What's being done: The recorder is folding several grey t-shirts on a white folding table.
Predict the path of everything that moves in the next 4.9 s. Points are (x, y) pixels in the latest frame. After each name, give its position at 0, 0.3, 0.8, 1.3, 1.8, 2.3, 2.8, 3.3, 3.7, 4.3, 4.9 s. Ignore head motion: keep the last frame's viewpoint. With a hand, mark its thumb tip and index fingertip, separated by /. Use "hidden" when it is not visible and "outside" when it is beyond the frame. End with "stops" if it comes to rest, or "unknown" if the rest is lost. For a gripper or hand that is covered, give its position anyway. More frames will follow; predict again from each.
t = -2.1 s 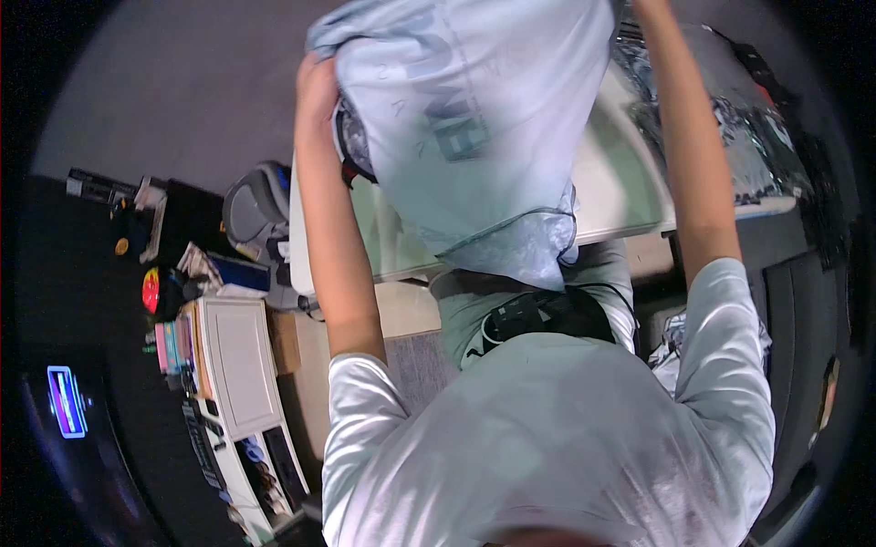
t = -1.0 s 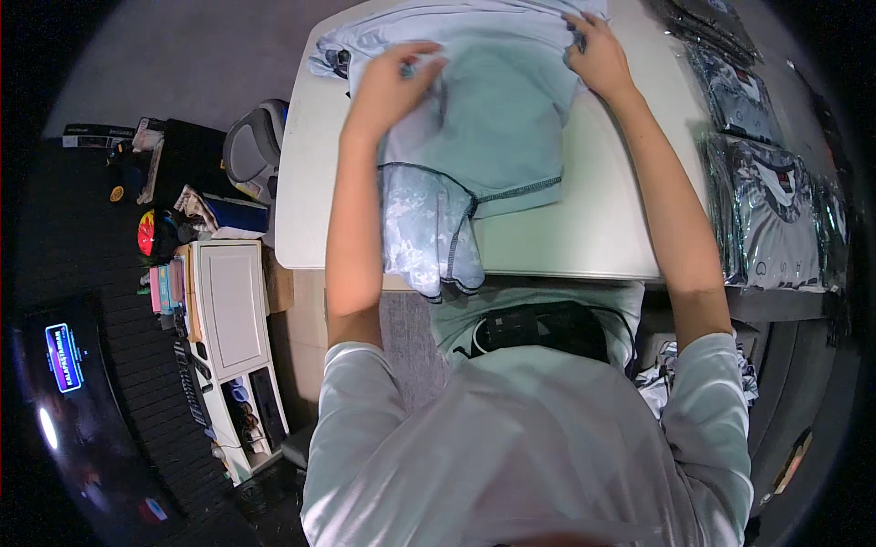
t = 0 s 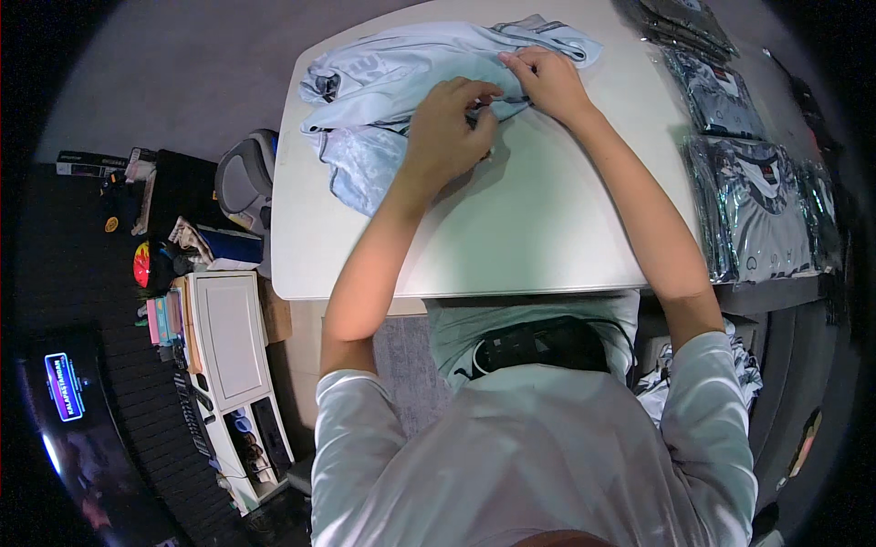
grey t-shirt with camouflage sleeves: (418, 79) (435, 68) (422, 86) (449, 85) (448, 68) (451, 71) (452, 86) (466, 93) (421, 97) (466, 103) (434, 114)
left hand: (476, 114)/(489, 89) (439, 112)/(467, 89) (317, 111)/(324, 102) (464, 115)/(462, 93) (373, 69)/(399, 64) (406, 110)/(400, 113) (320, 81)/(351, 65) (385, 117)/(372, 104) (285, 88)/(306, 66) (372, 115)/(363, 100) (294, 94)/(314, 79)
right hand: (503, 60)/(520, 72) (546, 67)/(538, 39) (533, 67)/(545, 69) (505, 71)/(497, 88) (553, 33)/(550, 27) (586, 40)/(565, 36) (548, 39)/(515, 50) (596, 23)/(571, 29) (515, 81)/(507, 60) (574, 22)/(542, 29) (534, 66)/(539, 64)

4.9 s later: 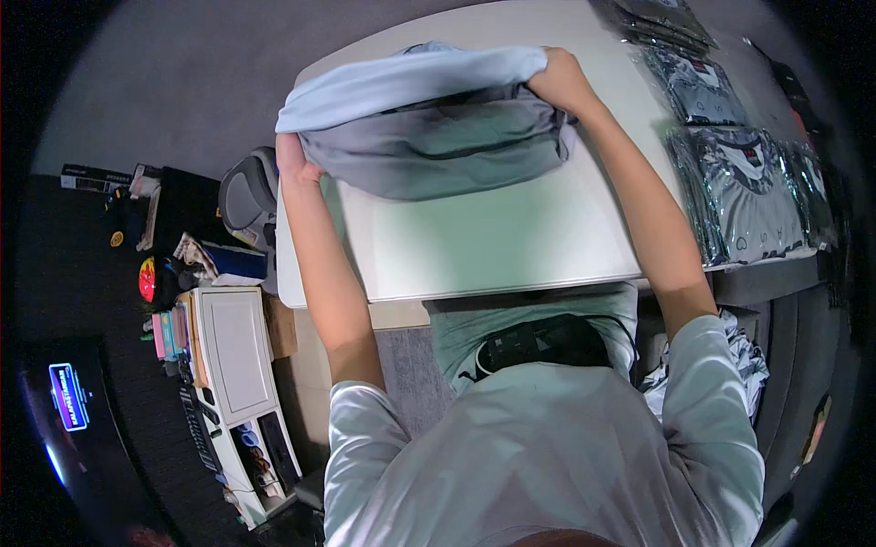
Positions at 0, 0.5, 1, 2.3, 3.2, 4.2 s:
grey t-shirt with camouflage sleeves: (431, 123) (460, 125) (439, 117) (473, 106) (499, 131) (431, 175)
left hand: (297, 107)/(316, 93) (370, 131)/(367, 123) (328, 128)/(335, 94) (355, 224)/(382, 202) (465, 274)/(482, 235) (251, 167)/(245, 155)
right hand: (523, 73)/(529, 72) (542, 35)/(509, 50) (545, 47)/(516, 57) (556, 92)/(554, 71) (588, 65)/(581, 34) (581, 133)/(601, 128)

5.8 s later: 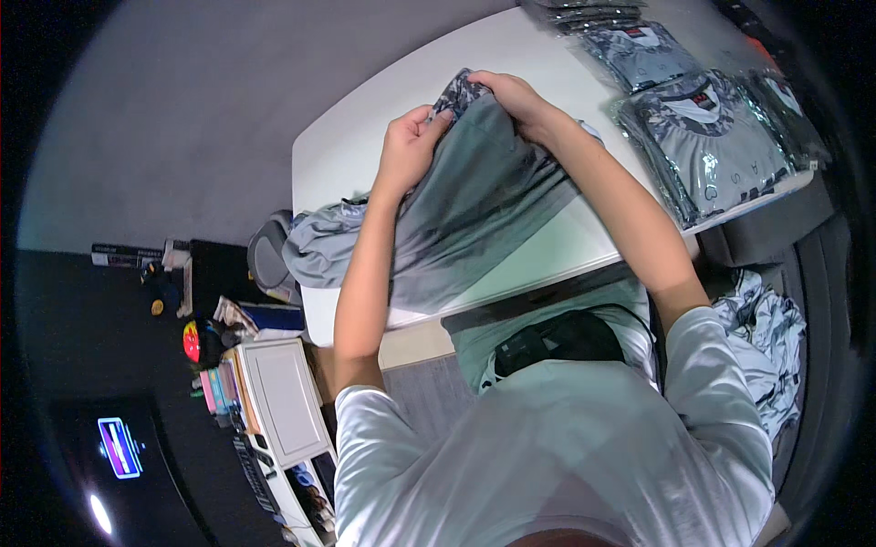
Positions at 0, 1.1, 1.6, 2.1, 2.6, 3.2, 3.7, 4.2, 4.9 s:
grey t-shirt with camouflage sleeves: (458, 205) (456, 193) (457, 192) (442, 178) (437, 179) (397, 177) (385, 175) (431, 200) (463, 169)
left hand: (457, 116)/(454, 126) (439, 106)/(436, 114) (348, 74)/(357, 85) (335, 60)/(332, 37) (338, 203)/(328, 195) (297, 282)/(288, 259) (258, 291)/(255, 286) (316, 307)/(297, 322) (368, 118)/(363, 109)
right hand: (473, 83)/(467, 97) (480, 58)/(462, 85) (458, 107)/(463, 127) (481, 96)/(480, 66) (528, 148)/(550, 149) (486, 128)/(489, 118) (451, 139)/(445, 130) (511, 54)/(508, 67) (527, 58)/(524, 39)

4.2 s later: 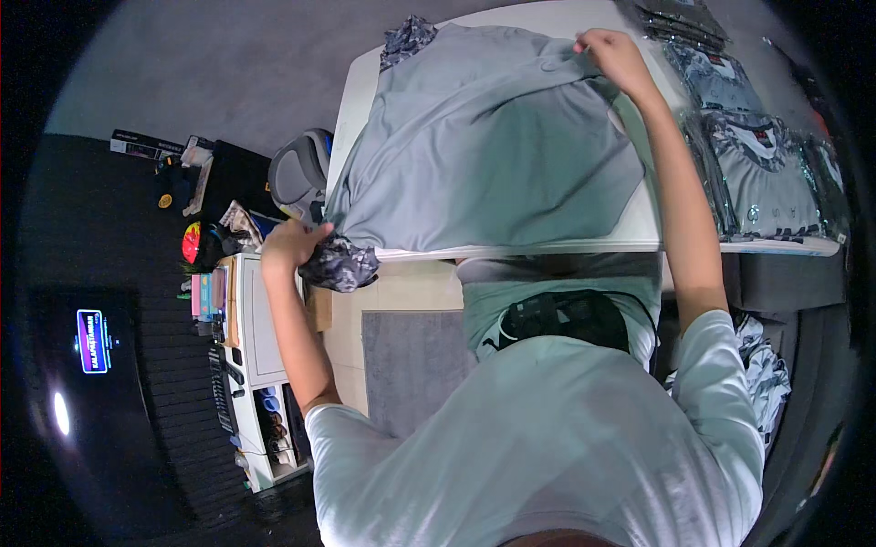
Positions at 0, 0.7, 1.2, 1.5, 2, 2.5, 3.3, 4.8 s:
grey t-shirt with camouflage sleeves: (479, 144) (510, 129) (511, 136) (490, 135) (501, 143) (505, 137) (485, 122) (479, 128)
left hand: (330, 227)/(305, 240) (428, 57)/(424, 49) (357, 50)/(356, 52) (304, 57)/(295, 63) (381, 62)/(364, 61) (385, 49)/(374, 47) (384, 185)/(348, 168) (262, 258)/(261, 256)
right hand: (590, 34)/(583, 45) (597, 45)/(598, 29) (603, 32)/(590, 21) (584, 27)/(575, 12) (577, 10)/(581, 16) (601, 5)/(602, 0) (606, 16)/(610, 9) (681, 154)/(684, 112)

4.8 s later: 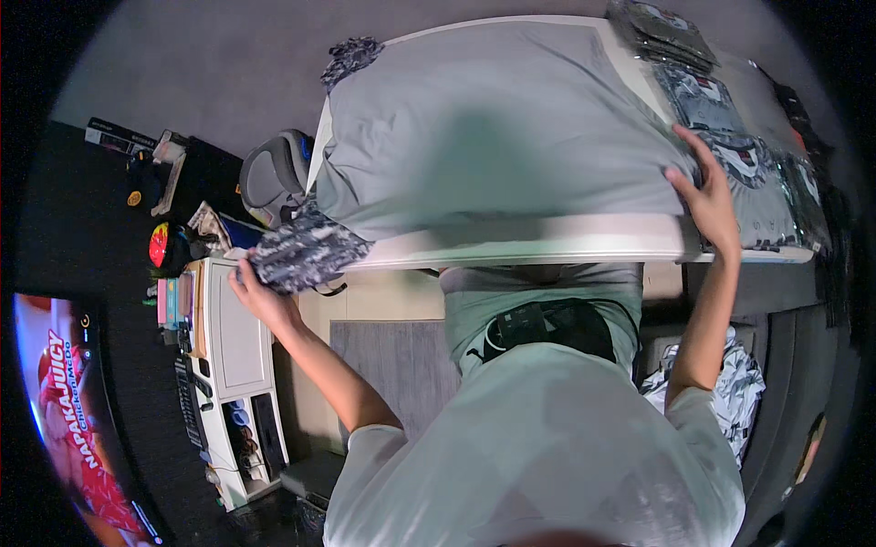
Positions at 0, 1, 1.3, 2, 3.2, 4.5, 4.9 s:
grey t-shirt with camouflage sleeves: (486, 137) (474, 159) (483, 160) (477, 161) (463, 163) (485, 151) (487, 151)
left hand: (240, 261)/(238, 260) (333, 99)/(314, 108) (332, 71)/(330, 79) (309, 80)/(300, 91) (278, 141)/(278, 153) (353, 55)/(340, 51) (372, 81)/(361, 70)
right hand: (672, 172)/(677, 134) (560, 49)/(570, 43) (571, 47)/(579, 29) (577, 40)/(587, 25) (574, 42)/(583, 26) (578, 45)/(590, 26) (579, 50)/(598, 33)

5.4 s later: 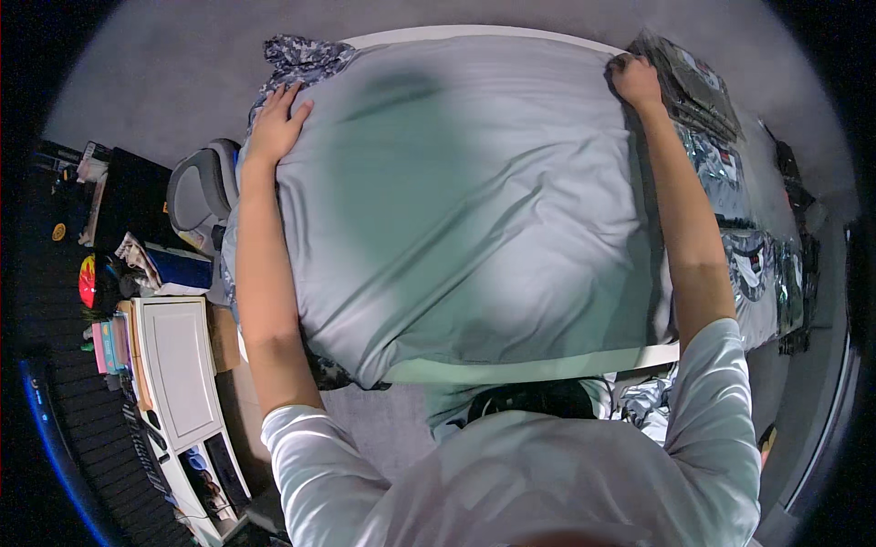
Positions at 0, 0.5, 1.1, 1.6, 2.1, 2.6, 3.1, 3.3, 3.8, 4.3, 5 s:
grey t-shirt with camouflage sleeves: (452, 205) (457, 204) (438, 213) (454, 209) (451, 198) (477, 220) (446, 278) (447, 284) (459, 276) (481, 277) (482, 253)
left hand: (311, 103)/(297, 81) (313, 103)/(302, 80) (301, 94)/(289, 81) (321, 50)/(313, 42) (309, 208)/(309, 170) (300, 367)/(299, 349) (255, 422)/(266, 400) (249, 421)/(262, 396) (271, 415)/(276, 401) (532, 390)/(528, 370) (590, 356)/(586, 352)
right hand: (617, 65)/(621, 54) (633, 49)/(625, 37) (613, 47)/(611, 38) (621, 49)/(619, 41) (609, 71)/(600, 44) (653, 326)/(659, 299) (683, 339)/(680, 318) (690, 340)/(692, 319) (714, 343)/(720, 331) (715, 307)/(677, 293) (638, 271)/(640, 250)

